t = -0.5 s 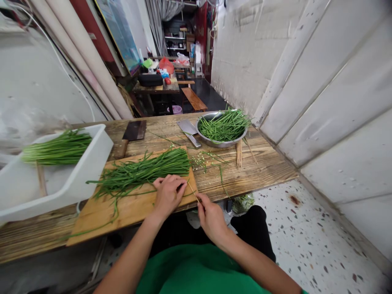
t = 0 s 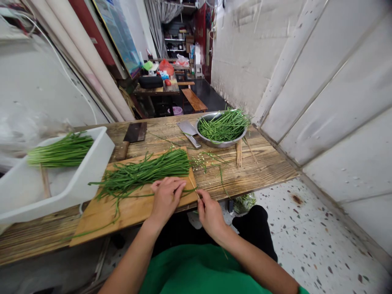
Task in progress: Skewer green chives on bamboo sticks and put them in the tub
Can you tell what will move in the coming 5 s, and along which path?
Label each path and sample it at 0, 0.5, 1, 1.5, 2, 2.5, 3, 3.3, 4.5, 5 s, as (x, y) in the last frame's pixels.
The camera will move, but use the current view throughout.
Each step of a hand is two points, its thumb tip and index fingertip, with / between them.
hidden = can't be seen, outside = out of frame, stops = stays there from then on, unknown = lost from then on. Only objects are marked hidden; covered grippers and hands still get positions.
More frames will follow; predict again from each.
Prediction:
small bunch of green chives: (150, 195) (151, 194) (151, 195) (150, 196) (150, 195) (150, 195) (149, 196) (151, 196) (160, 199) (161, 199)
left hand: (185, 184)/(188, 185) (177, 176)/(178, 179) (184, 182)/(186, 180) (184, 182)/(185, 182) (184, 181)/(185, 182) (183, 181)/(185, 182) (184, 182)/(185, 182) (186, 185)/(189, 185) (178, 184)/(178, 186) (183, 183)/(187, 182)

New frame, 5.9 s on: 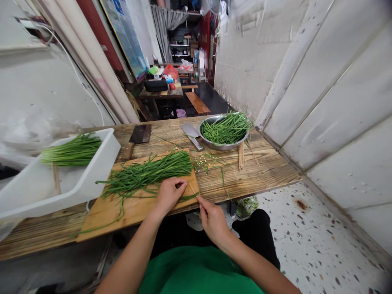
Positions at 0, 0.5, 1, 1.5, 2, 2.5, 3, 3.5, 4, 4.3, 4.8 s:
small bunch of green chives: (165, 198) (166, 199) (166, 199) (168, 201) (173, 203) (174, 203) (176, 206) (176, 206) (177, 206) (178, 205) (175, 206)
left hand: (187, 183)/(188, 184) (187, 184)/(189, 184) (187, 184)/(188, 184) (188, 187)/(191, 187) (179, 178)/(181, 178) (183, 176)/(184, 175) (187, 183)/(189, 182) (187, 183)/(188, 183) (187, 184)/(189, 183) (191, 189)/(194, 189) (176, 177)/(177, 179)

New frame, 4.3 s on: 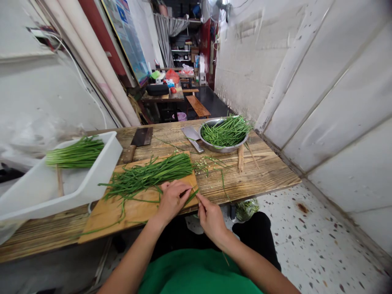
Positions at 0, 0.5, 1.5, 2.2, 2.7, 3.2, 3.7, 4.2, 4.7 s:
left hand: (191, 190)/(194, 191) (177, 179)/(178, 181) (173, 182)/(173, 185) (184, 185)/(186, 184) (184, 186)/(187, 184) (184, 186)/(187, 185) (176, 183)/(180, 182) (181, 183)/(182, 185) (185, 183)/(187, 181)

